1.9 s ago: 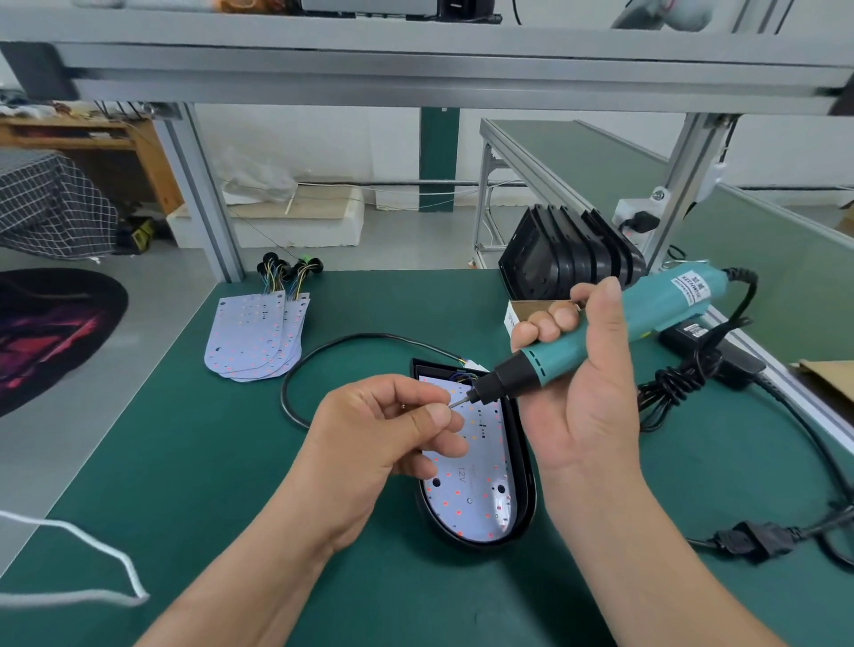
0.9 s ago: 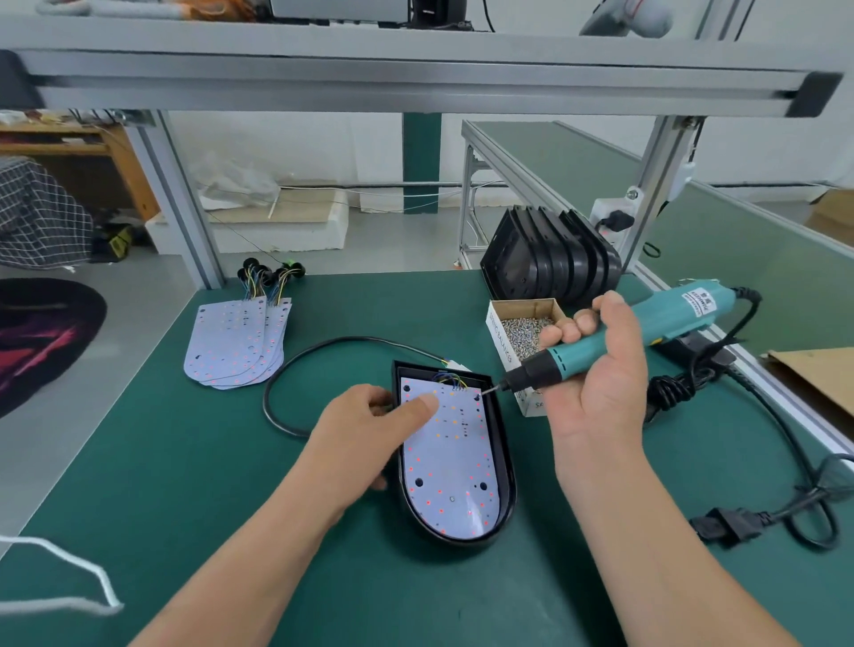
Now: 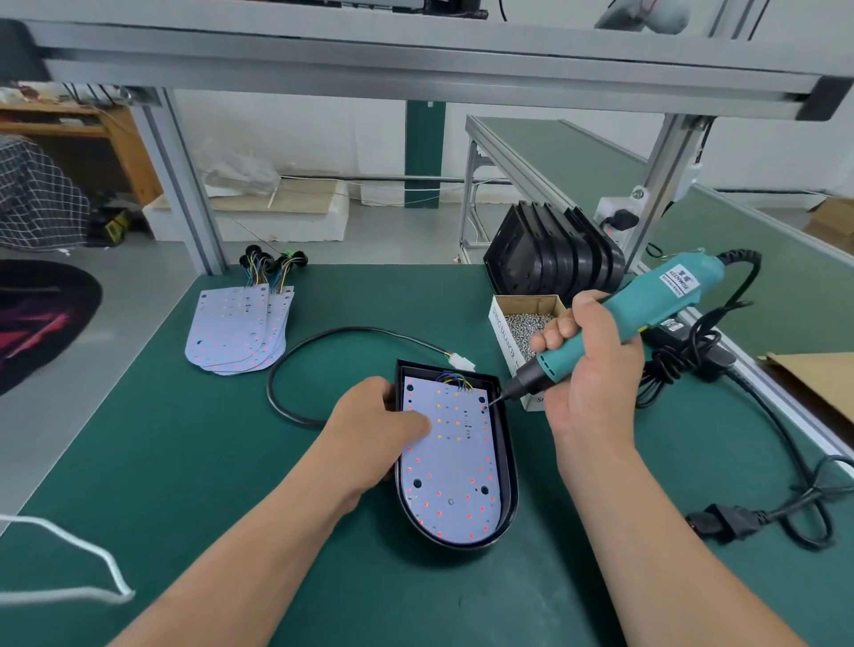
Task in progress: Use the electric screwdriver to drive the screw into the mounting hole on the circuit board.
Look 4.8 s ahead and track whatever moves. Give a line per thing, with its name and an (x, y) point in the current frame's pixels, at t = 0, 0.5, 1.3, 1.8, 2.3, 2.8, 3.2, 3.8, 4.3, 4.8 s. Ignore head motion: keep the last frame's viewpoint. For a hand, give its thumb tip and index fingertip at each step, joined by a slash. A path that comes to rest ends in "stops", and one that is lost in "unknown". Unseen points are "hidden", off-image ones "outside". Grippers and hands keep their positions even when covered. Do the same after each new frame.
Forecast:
teal electric screwdriver: (621, 320) (607, 304) (624, 282) (634, 322) (620, 321) (625, 322) (621, 318) (620, 320) (597, 332) (595, 334)
left hand: (422, 426)/(413, 417) (423, 425)/(412, 416) (421, 426)/(404, 416) (350, 351)/(361, 340) (424, 384)/(441, 371) (424, 383)/(432, 381) (440, 398)/(444, 388) (445, 402)/(443, 390) (433, 398)/(440, 391) (396, 375)/(402, 355)
right hand: (569, 300)/(579, 305) (544, 305)/(554, 308) (546, 281)/(549, 274) (605, 283)/(604, 292) (600, 275)/(593, 282) (604, 274)/(598, 281) (601, 272)/(596, 278) (595, 274)/(593, 283) (596, 280)/(576, 299) (596, 286)/(577, 305)

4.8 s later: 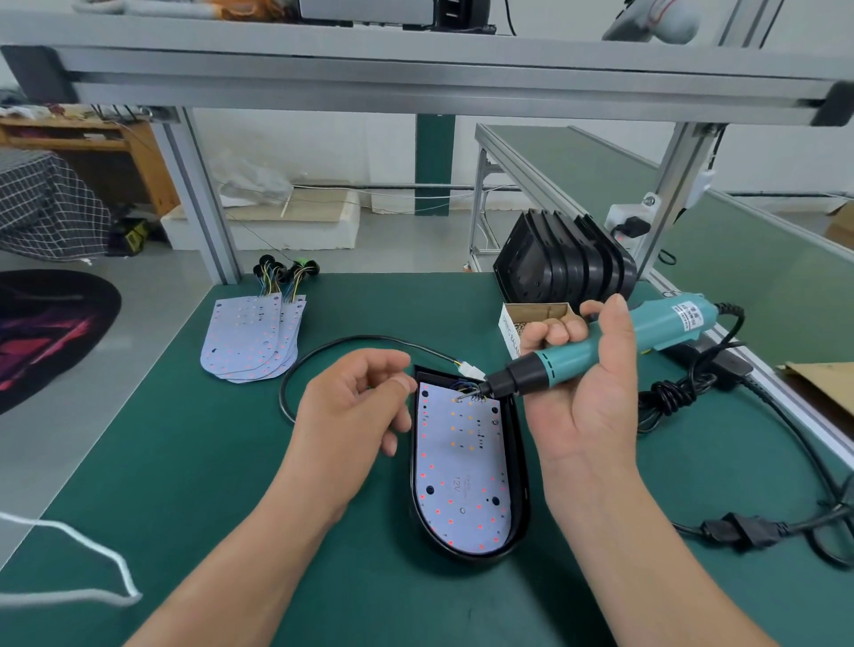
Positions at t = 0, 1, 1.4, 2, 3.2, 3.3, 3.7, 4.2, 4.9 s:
teal electric screwdriver: (606, 344) (611, 339) (617, 333) (628, 317) (610, 335) (603, 336) (585, 332) (580, 326) (546, 308)
black casing with fitted circuit board: (467, 464) (467, 464) (467, 464) (467, 464) (467, 464) (468, 465) (470, 484) stops
left hand: (406, 384)/(411, 364) (454, 411)/(467, 394) (454, 408)/(463, 401) (450, 413)/(463, 402) (439, 438)/(432, 409) (433, 447)/(448, 428) (437, 462)/(448, 437) (437, 460)/(448, 440) (433, 461)/(435, 456)
right hand: (606, 296)/(587, 315) (601, 291)/(581, 305) (602, 288)/(578, 298) (584, 292)/(560, 293) (591, 291)/(578, 307) (580, 292)/(569, 311) (547, 298)/(549, 318) (530, 300)/(534, 316) (465, 320)/(485, 329)

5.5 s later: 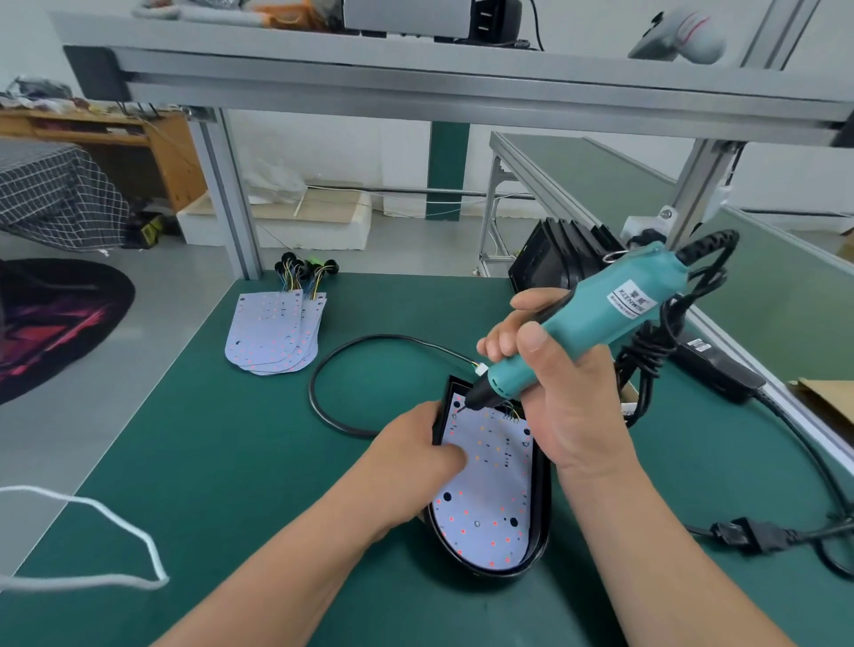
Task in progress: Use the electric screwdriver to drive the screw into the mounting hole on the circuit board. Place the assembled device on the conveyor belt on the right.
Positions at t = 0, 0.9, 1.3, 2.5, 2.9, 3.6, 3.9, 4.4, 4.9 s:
teal electric screwdriver: (587, 320) (672, 391) (656, 410) (660, 417) stops
black casing with fitted circuit board: (488, 478) (471, 444) (466, 445) (403, 406) (439, 386) (510, 366) (666, 354) outside outside
left hand: (452, 456)/(468, 441) (435, 417)/(439, 418) (416, 416)/(406, 425) (347, 380)/(339, 397) (397, 373)/(410, 365) (426, 360)/(430, 343) (433, 368)/(447, 366) (425, 369)/(450, 377) (416, 368)/(438, 384)
right hand: (519, 316)/(516, 303) (656, 393)/(666, 396) (658, 379)/(666, 370) (541, 425)/(508, 412) (486, 385)/(466, 374) (542, 382)/(525, 350) (690, 377)/(681, 343) outside outside

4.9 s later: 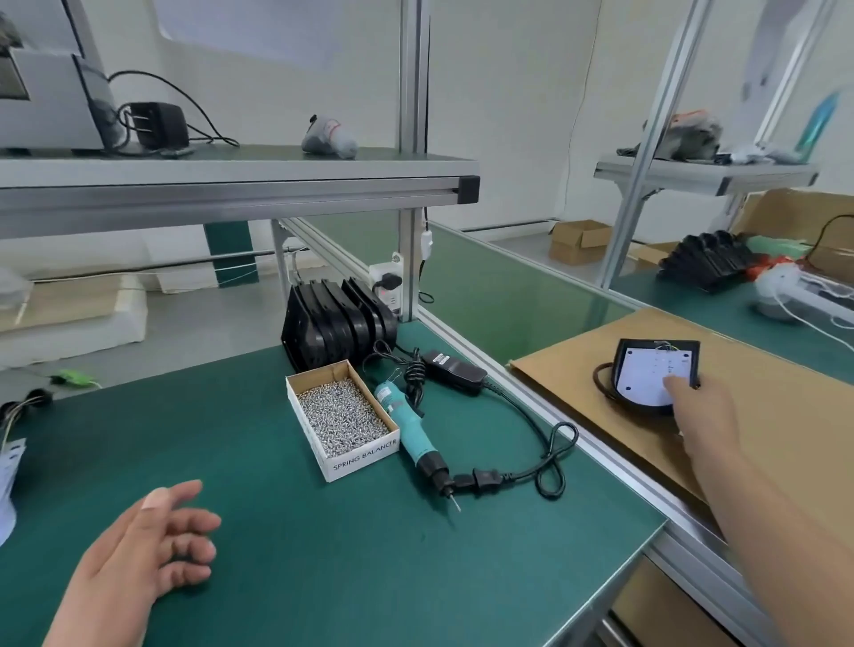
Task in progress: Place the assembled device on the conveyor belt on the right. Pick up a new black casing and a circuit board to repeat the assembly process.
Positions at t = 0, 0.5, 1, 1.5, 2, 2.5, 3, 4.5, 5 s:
black casing with fitted circuit board: (654, 375) (647, 374) (609, 382) hidden hidden hidden hidden hidden hidden
black plastic casing: (302, 331) (302, 331) (302, 331) (302, 331) (302, 331) (263, 335) (230, 471) (270, 518) (270, 518)
left hand: (161, 490)/(197, 493) (166, 495)/(203, 491) (171, 491)/(205, 489) (162, 484)/(202, 487) (158, 495)/(202, 488) (152, 491)/(194, 485) (128, 500)/(129, 478) (99, 528)/(93, 489) unknown
right hand: (674, 380)/(672, 374) (657, 382)/(674, 369) (501, 374)/(493, 377) (315, 339)/(301, 334) (333, 348)/(329, 361) (282, 355)/(276, 358) (235, 525)/(229, 530) outside/(3, 426) unknown

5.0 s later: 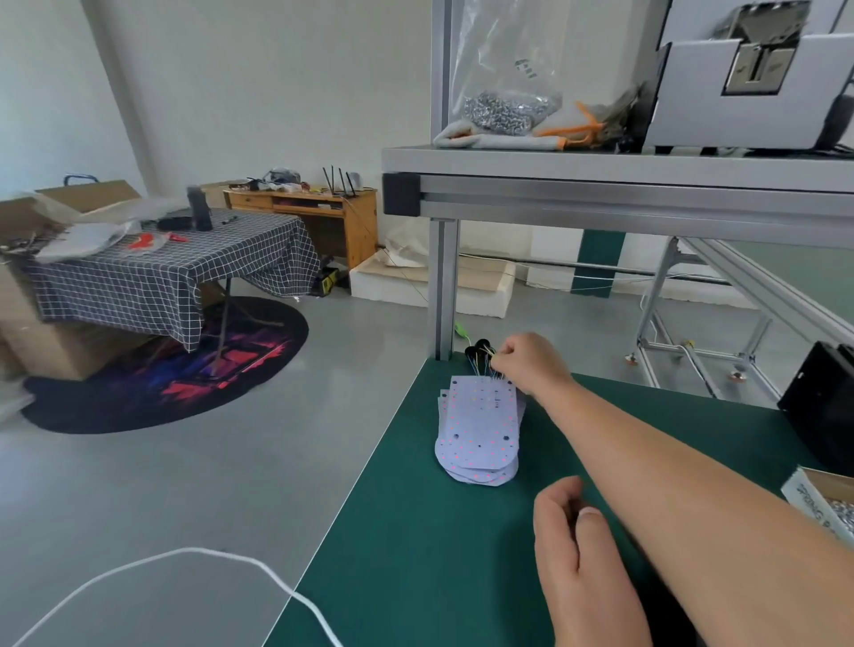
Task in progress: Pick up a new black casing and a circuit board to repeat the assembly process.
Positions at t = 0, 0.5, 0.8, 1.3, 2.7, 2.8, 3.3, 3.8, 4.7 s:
white circuit board with cable: (514, 442) (592, 469) (661, 492) (710, 581) (570, 494) (560, 488) (586, 487) (638, 510) (676, 552)

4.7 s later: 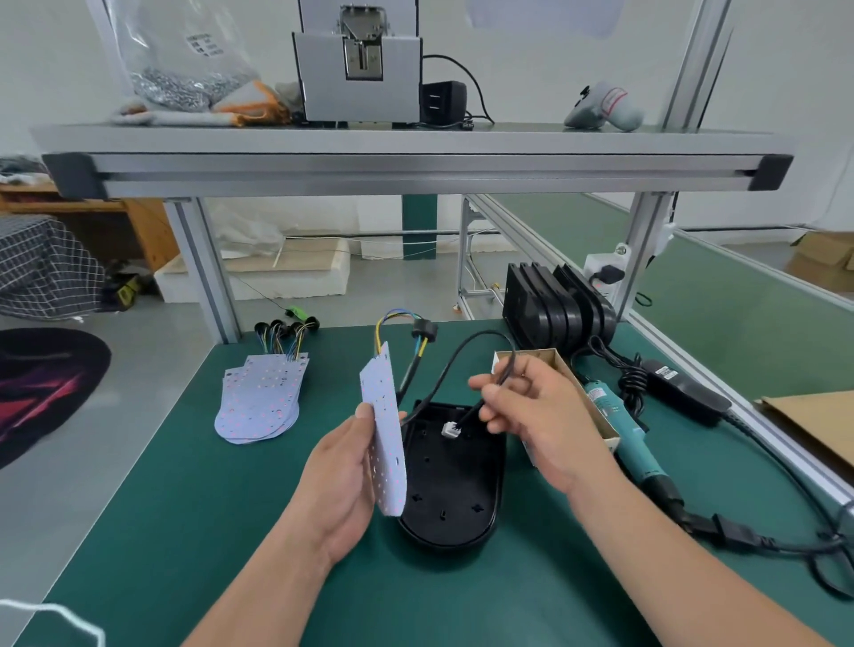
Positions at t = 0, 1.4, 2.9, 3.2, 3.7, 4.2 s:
black plastic casing: (451, 476) (451, 476) (450, 498) (436, 454) (396, 419) (409, 438)
white circuit board with cable: (383, 431) (412, 450) (415, 460) (390, 436) (352, 411) (366, 432)
left hand: (370, 403)/(403, 420) (392, 413)/(402, 429) (397, 416)/(407, 441) (371, 405)/(383, 422) (328, 394)/(347, 389) (344, 409)/(357, 424)
right hand: (488, 394)/(493, 377) (463, 410)/(475, 393) (455, 405)/(467, 394) (497, 350)/(443, 402) (468, 419)/(470, 425) (591, 337)/(551, 359)

